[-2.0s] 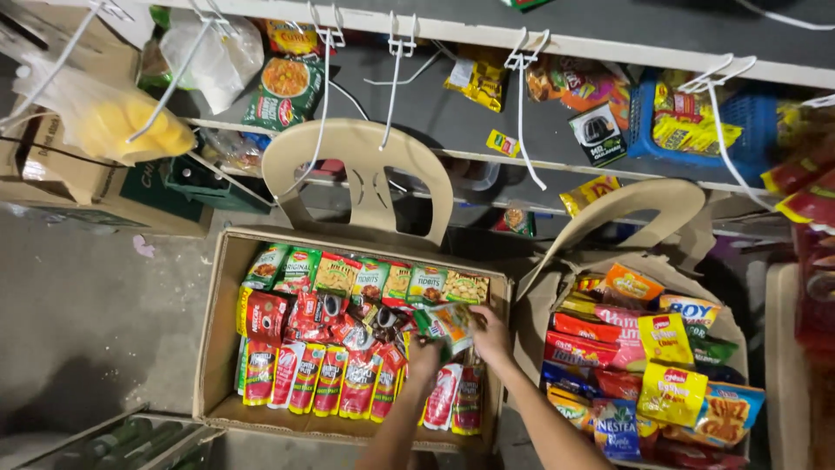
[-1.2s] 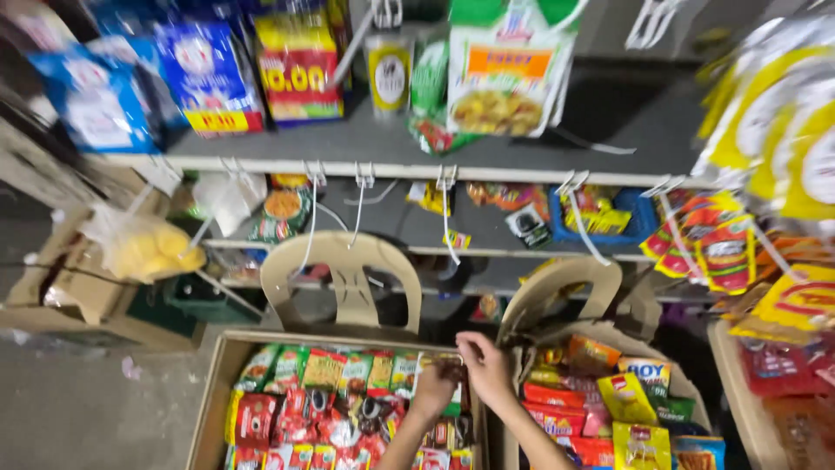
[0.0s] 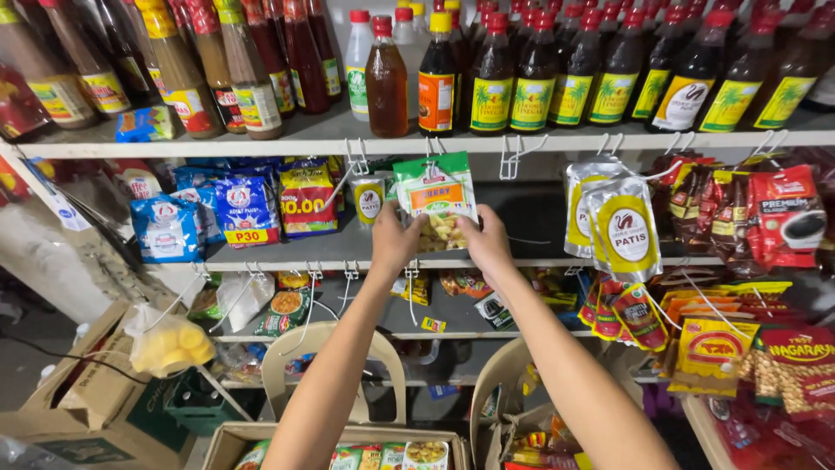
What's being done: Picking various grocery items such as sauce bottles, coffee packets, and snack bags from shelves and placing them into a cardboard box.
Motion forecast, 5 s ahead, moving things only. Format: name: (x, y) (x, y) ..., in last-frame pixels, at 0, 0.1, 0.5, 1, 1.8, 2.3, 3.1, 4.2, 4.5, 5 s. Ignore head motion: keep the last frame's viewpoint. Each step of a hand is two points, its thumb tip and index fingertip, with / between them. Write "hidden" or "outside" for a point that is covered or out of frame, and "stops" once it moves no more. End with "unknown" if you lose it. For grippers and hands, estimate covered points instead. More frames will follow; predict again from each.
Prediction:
green and white curry mix packet: (436, 200) (439, 200) (437, 210) (428, 246) outside (419, 469) (416, 457) stops
green and white curry mix packet: hidden hidden hidden (374, 218) (374, 218) (374, 218) (374, 218) (425, 207) (399, 223) (376, 345)
left hand: (424, 216)/(399, 203) (425, 215)/(400, 205) (420, 228)/(399, 216) (345, 199)/(392, 208) outside outside (437, 335)/(438, 332) (428, 217)/(416, 198) (419, 227)/(412, 199) (403, 362)/(403, 350)
right hand: (460, 216)/(463, 211) (463, 218)/(464, 213) (468, 228)/(462, 224) (469, 268)/(469, 256) outside outside/(436, 445) (441, 343)/(441, 332) (460, 223)/(464, 217) (459, 229)/(463, 221) (434, 358)/(440, 348)

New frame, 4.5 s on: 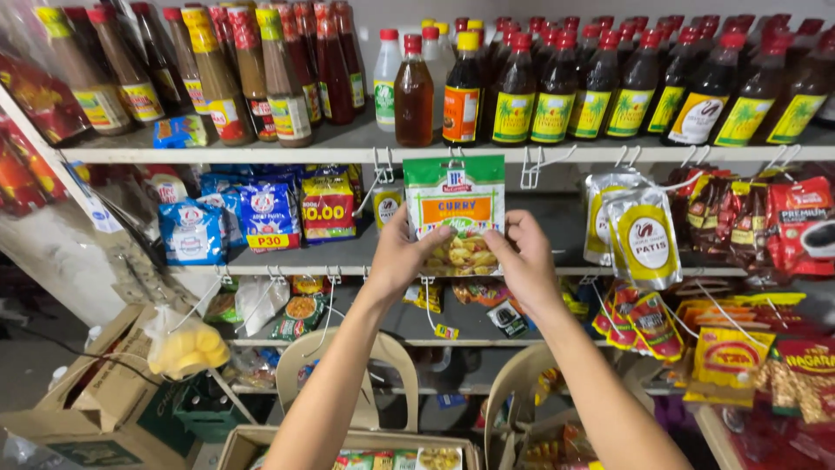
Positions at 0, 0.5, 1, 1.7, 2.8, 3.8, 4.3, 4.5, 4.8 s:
green and white curry mix packet: (455, 215) (414, 349) outside outside hidden outside stops
silver and yellow patis pouch: (645, 239) (645, 239) hidden hidden (650, 239) (686, 235) (555, 334) (442, 426) outside
left hand: (449, 229)/(441, 201) (424, 367)/(423, 356) outside/(398, 467) outside (629, 225)/(618, 193) (657, 196)/(648, 181) (526, 308)/(526, 286) (405, 403)/(409, 395) outside
right hand: (488, 231)/(491, 224) (455, 364)/(461, 354) outside outside (668, 286)/(679, 271) (708, 291)/(712, 273) (578, 381)/(580, 355) (482, 447)/(480, 416) outside/(372, 468)

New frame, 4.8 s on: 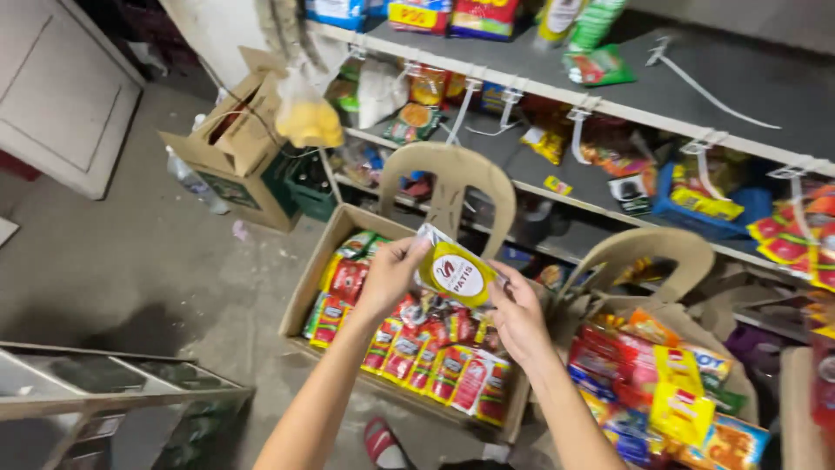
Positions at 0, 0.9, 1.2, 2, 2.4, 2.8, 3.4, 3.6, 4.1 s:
silver and yellow patis pouch: (457, 274) (442, 373) (472, 400) (494, 375) hidden hidden hidden hidden hidden
left hand: (425, 243)/(435, 248) (429, 345)/(430, 343) (468, 381)/(469, 371) (494, 385)/(499, 380) (595, 304)/(603, 296) (771, 248)/(779, 227) outside outside outside
right hand: (491, 288)/(490, 268) (445, 396)/(451, 390) (474, 419)/(492, 405) (504, 383)/(515, 373) (598, 318)/(615, 308) (803, 257)/(833, 242) outside outside outside

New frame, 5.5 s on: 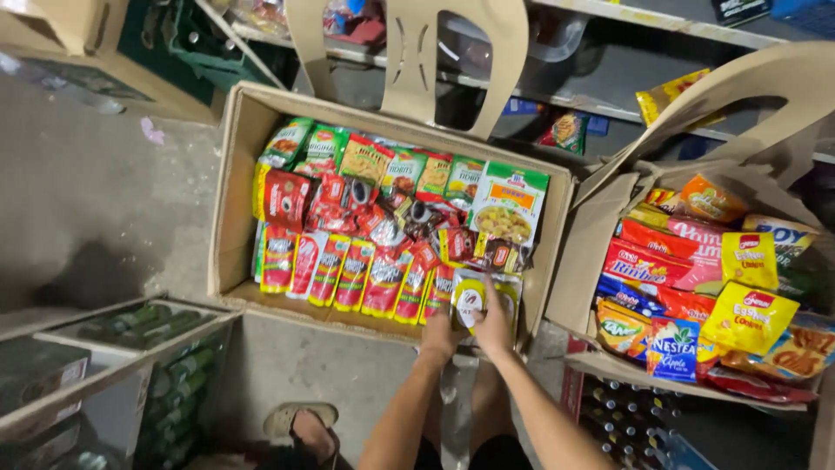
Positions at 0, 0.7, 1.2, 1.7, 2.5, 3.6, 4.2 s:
silver and yellow patis pouch: (471, 303) (483, 297) hidden hidden hidden hidden (473, 286)
left hand: (466, 333)/(449, 308) (489, 335)/(482, 302) outside unknown
right hand: (472, 311)/(487, 275) (508, 332)/(507, 306) outside unknown

